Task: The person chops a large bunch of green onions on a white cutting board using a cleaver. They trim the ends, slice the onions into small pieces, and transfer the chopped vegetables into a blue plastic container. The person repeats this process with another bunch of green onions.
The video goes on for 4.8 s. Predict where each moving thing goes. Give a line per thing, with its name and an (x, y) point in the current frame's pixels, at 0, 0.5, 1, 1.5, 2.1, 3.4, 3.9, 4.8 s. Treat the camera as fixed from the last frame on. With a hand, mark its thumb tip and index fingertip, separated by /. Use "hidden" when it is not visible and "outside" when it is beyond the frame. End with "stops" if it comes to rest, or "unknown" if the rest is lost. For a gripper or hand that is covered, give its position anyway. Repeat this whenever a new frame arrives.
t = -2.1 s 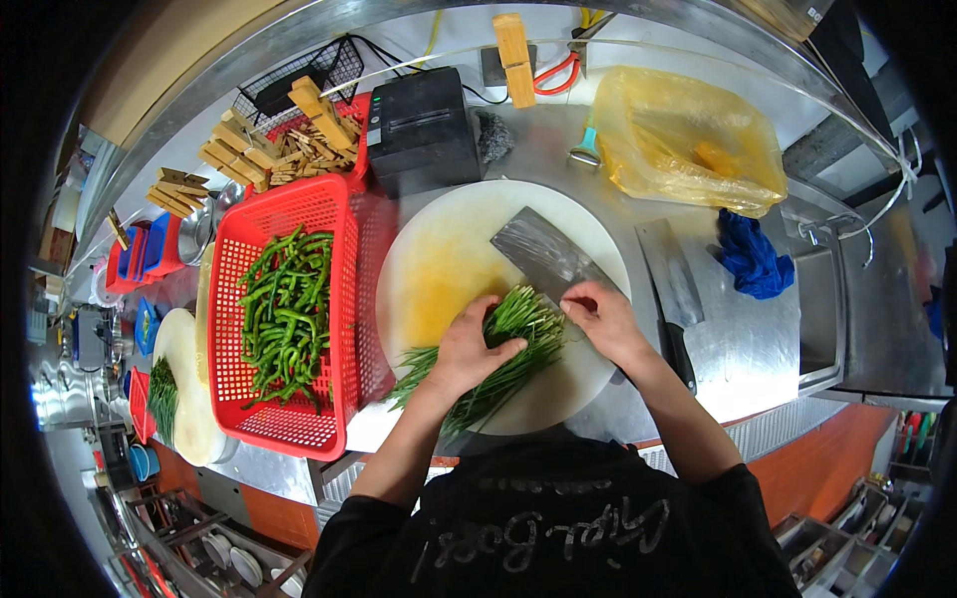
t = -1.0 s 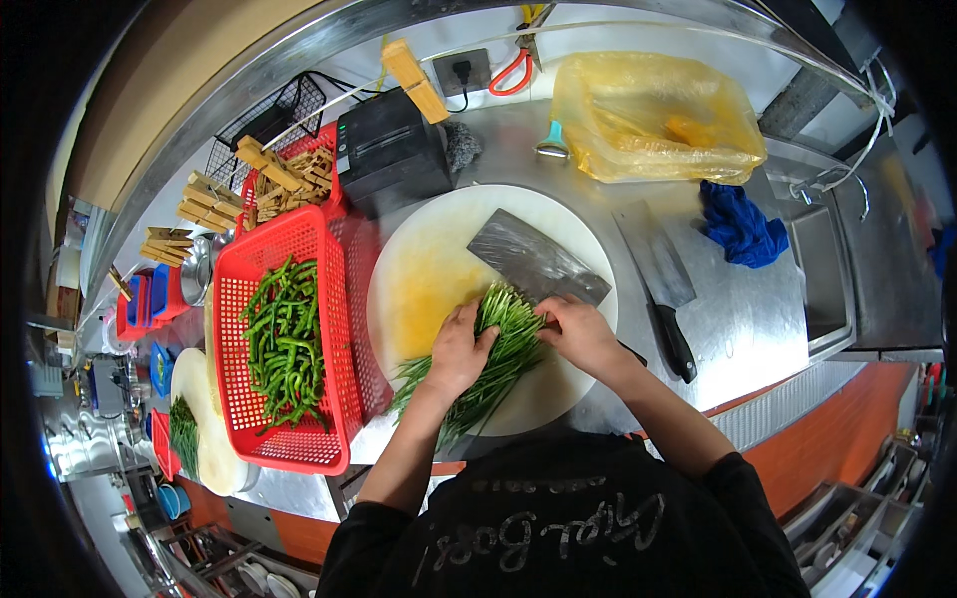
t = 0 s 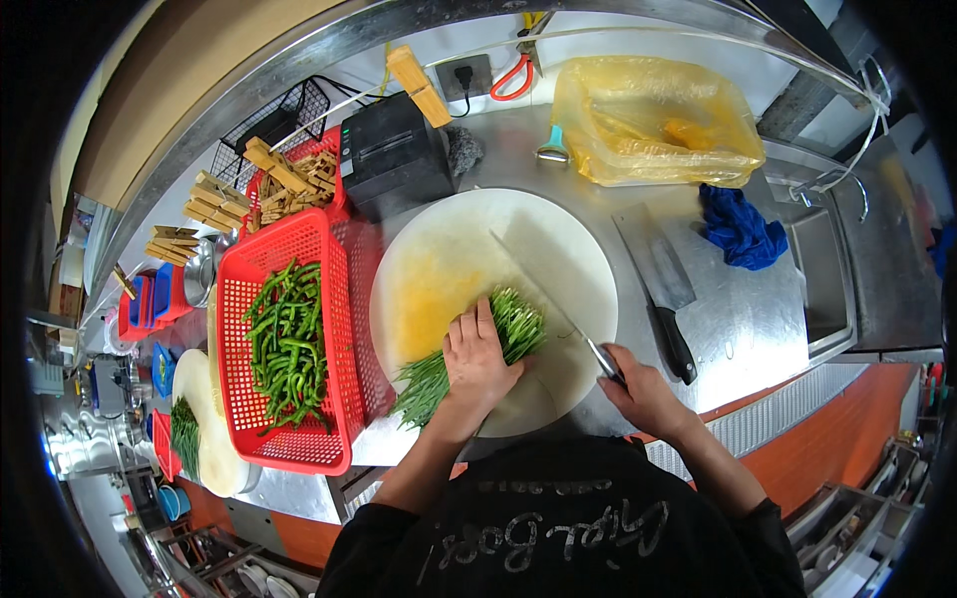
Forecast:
broad steel cleaver: (553, 303) (548, 260) (547, 258) (547, 258) (547, 258) (547, 258) (550, 261) (537, 317)
left hand: (519, 351)/(481, 294) (506, 332)/(484, 292) (505, 330)/(481, 292) (515, 343)/(482, 290) (511, 348)/(483, 291) (524, 357)/(479, 289) (532, 363)/(482, 294) (519, 349)/(503, 342)
right hand: (602, 383)/(606, 349) (595, 331)/(587, 304) (560, 355)/(550, 353) (540, 341)/(542, 340) (553, 325)/(551, 323) (626, 297)/(631, 279) (611, 355)/(610, 314) (596, 389)/(601, 365)

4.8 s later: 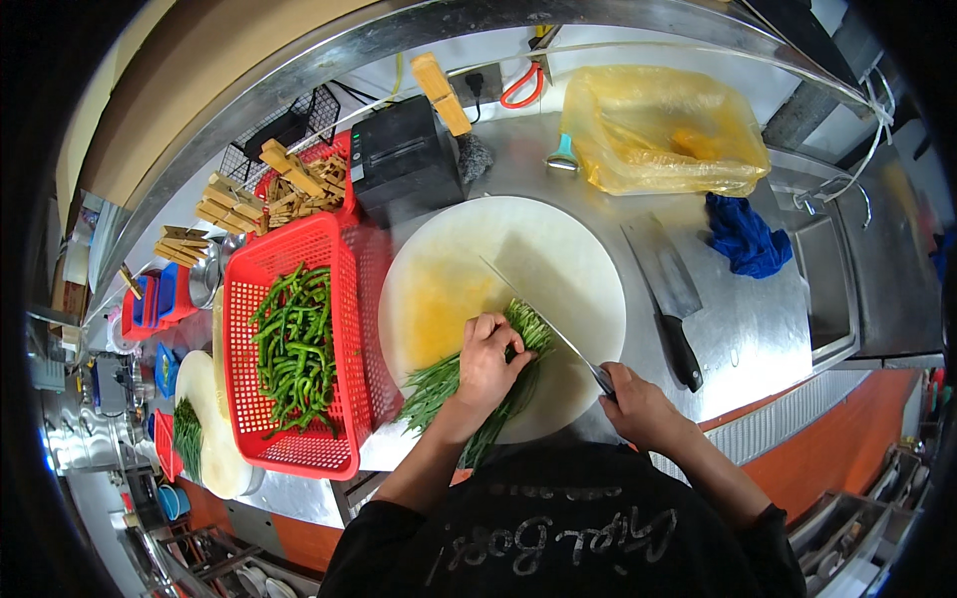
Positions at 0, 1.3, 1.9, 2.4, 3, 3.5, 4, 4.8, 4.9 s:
broad steel cleaver: (546, 324) (534, 349) (528, 338) (531, 299) (620, 362) (579, 302) (578, 301) (598, 314) (612, 322)
trimmed green onion ends: hidden (528, 320) (528, 320) (545, 300) (536, 304) (535, 268) (346, 335) (208, 392) hidden
left hand: (527, 356)/(512, 349) (529, 358)/(518, 343) (527, 367)/(515, 354) (519, 370)/(504, 353) (505, 282)/(521, 271) (507, 266)/(527, 251) (535, 249)/(514, 229) (199, 388)/(191, 392) (218, 373)/(200, 375)
right hand: (603, 396)/(608, 372) (617, 423)/(616, 399) (597, 419)/(604, 395) (589, 373)/(595, 352) (681, 437)/(658, 417) (624, 375)/(601, 354) (659, 379)/(635, 357) (672, 405)/(661, 375) (671, 414)/(666, 379)

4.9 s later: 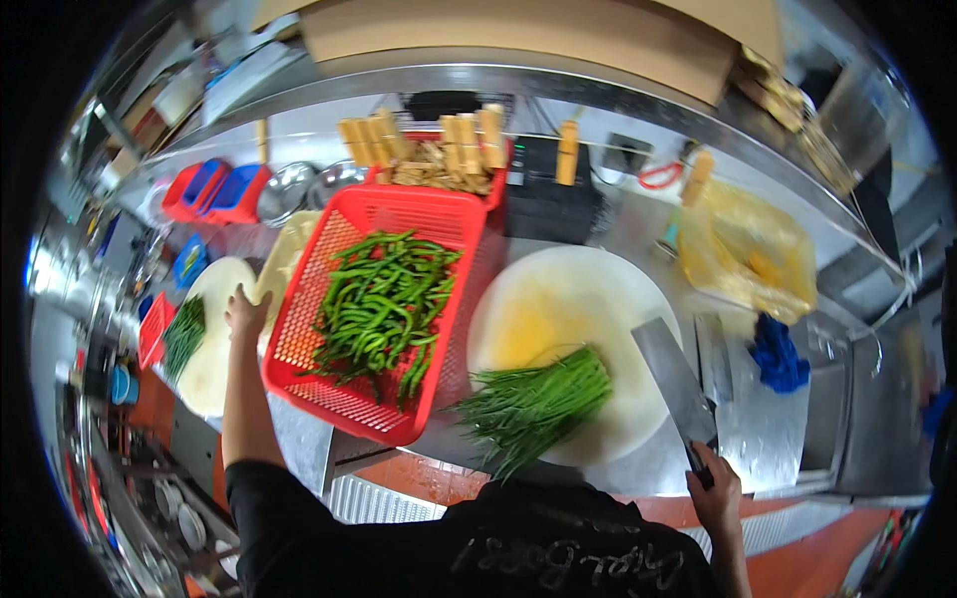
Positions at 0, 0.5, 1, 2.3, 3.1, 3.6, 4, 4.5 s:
bunch of green onions: (538, 405) (530, 398) (529, 380) (533, 395) stops
broad steel cleaver: (676, 386) (646, 383) (656, 377) (642, 329) (611, 314) (648, 332) (617, 355) (669, 350)
left hand: (257, 289)/(237, 281) (584, 403)/(568, 340) (587, 397)/(577, 339) (586, 404)/(600, 361) (589, 408)/(598, 364) (588, 405)/(596, 357) (586, 405)/(595, 357) (593, 401)/(582, 346)
right hand: (693, 475)/(700, 444) (659, 466)/(662, 445) (669, 459)/(671, 442) (669, 403)/(673, 376) (634, 359)/(638, 335) (676, 408)/(680, 383) (654, 423)/(657, 399) (685, 430)/(694, 403)

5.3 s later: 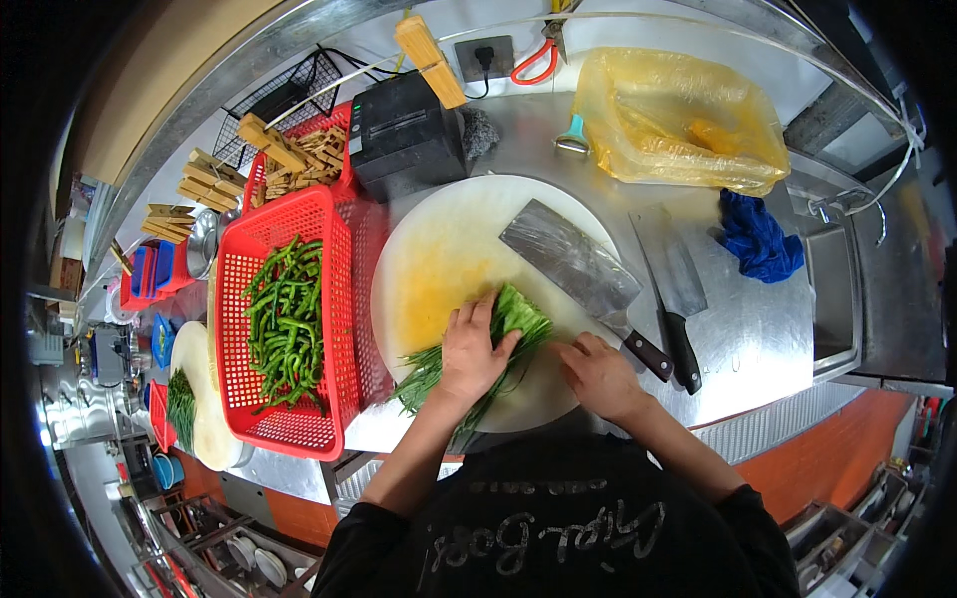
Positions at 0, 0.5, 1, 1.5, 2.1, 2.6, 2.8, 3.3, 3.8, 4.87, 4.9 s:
left hand: (513, 331)/(489, 289) (518, 343)/(488, 285) (499, 326)/(476, 285) (488, 317)/(471, 287) (490, 319)/(475, 293) (494, 322)/(476, 289) (487, 316)/(474, 291) (473, 309)/(479, 293) (483, 318)/(485, 299) (483, 310)/(473, 283) (483, 310)/(473, 283)
right hand: (570, 368)/(558, 343) (565, 383)/(550, 349) (568, 391)/(555, 360) (550, 369)/(529, 335) (519, 310)/(519, 303) (578, 267)/(579, 268) (656, 256)/(671, 212) (517, 310)/(509, 296) (517, 300)/(517, 293) (554, 360)/(537, 333) (553, 359)/(535, 331)

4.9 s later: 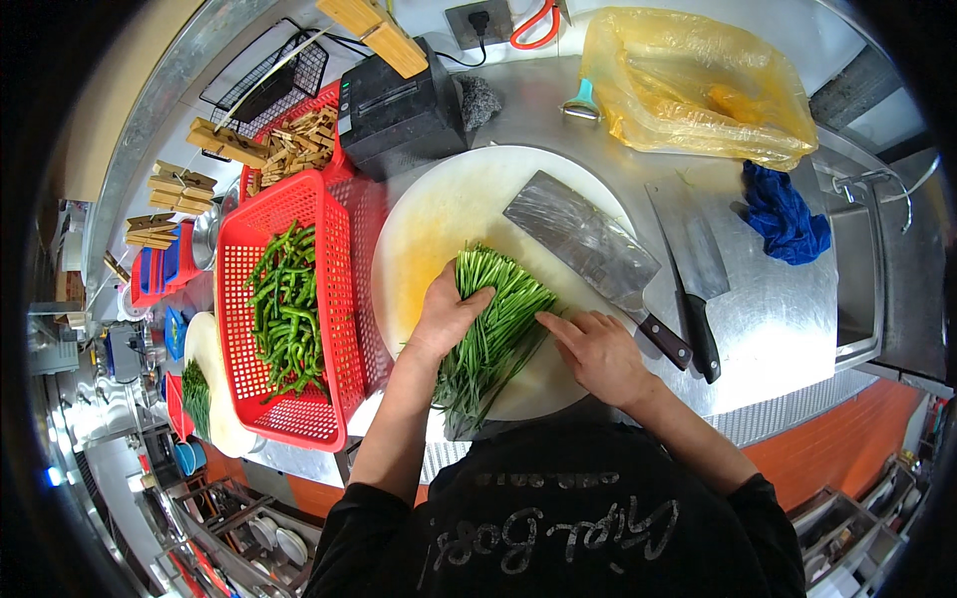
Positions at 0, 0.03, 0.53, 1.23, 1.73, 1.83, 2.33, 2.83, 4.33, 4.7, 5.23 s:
left hand: (489, 290)/(479, 261) (489, 291)/(479, 262) (488, 291)/(479, 261) (494, 294)/(479, 262) (499, 295)/(478, 248) (490, 290)/(474, 249) (494, 290)/(479, 255) (496, 308)/(478, 253) (506, 305)/(478, 251) stops
right hand: (564, 344)/(545, 316) (563, 343)/(544, 314) (528, 309)/(525, 298) (542, 285)/(542, 282) (567, 357)/(545, 323) (567, 357)/(544, 324) (548, 349)/(530, 314) (547, 302)/(544, 287) (533, 292)/(539, 286) (545, 278)/(549, 275) (543, 289)/(545, 289)

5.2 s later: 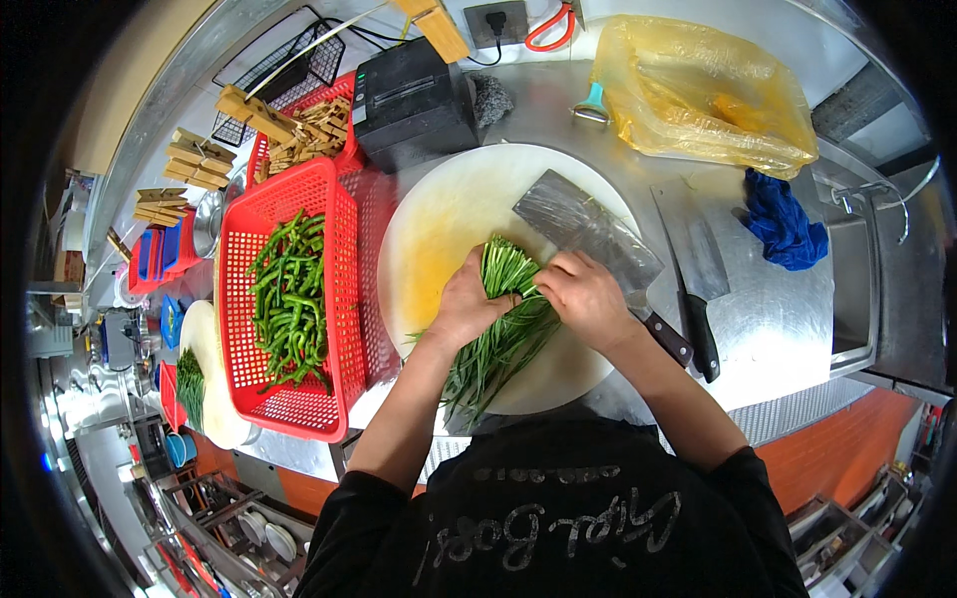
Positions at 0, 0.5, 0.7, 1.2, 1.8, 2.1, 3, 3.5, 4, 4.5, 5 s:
broad steel cleaver: (592, 235) (592, 235) (592, 235) (592, 235) (592, 235) (592, 235) (595, 237) (610, 279) (610, 280) (601, 262) (579, 271)
left hand: (514, 298)/(488, 246) (512, 300)/(490, 248) (514, 301)/(485, 245) (513, 299)/(484, 248) (512, 298)/(487, 249) (511, 298)/(487, 251) (506, 296)/(485, 246) (488, 288)/(472, 253) (472, 287)/(473, 256) (487, 290)/(472, 252) (533, 337)/(492, 260)
right hand: (549, 285)/(550, 285) (551, 295)/(551, 292) (546, 291)/(549, 286) (559, 291)/(555, 286) (556, 297)/(556, 291) (554, 301)/(554, 296) (639, 328)/(643, 281) (639, 383)/(644, 347) (637, 384)/(643, 349) (638, 367)/(643, 324) (622, 377)/(624, 336)

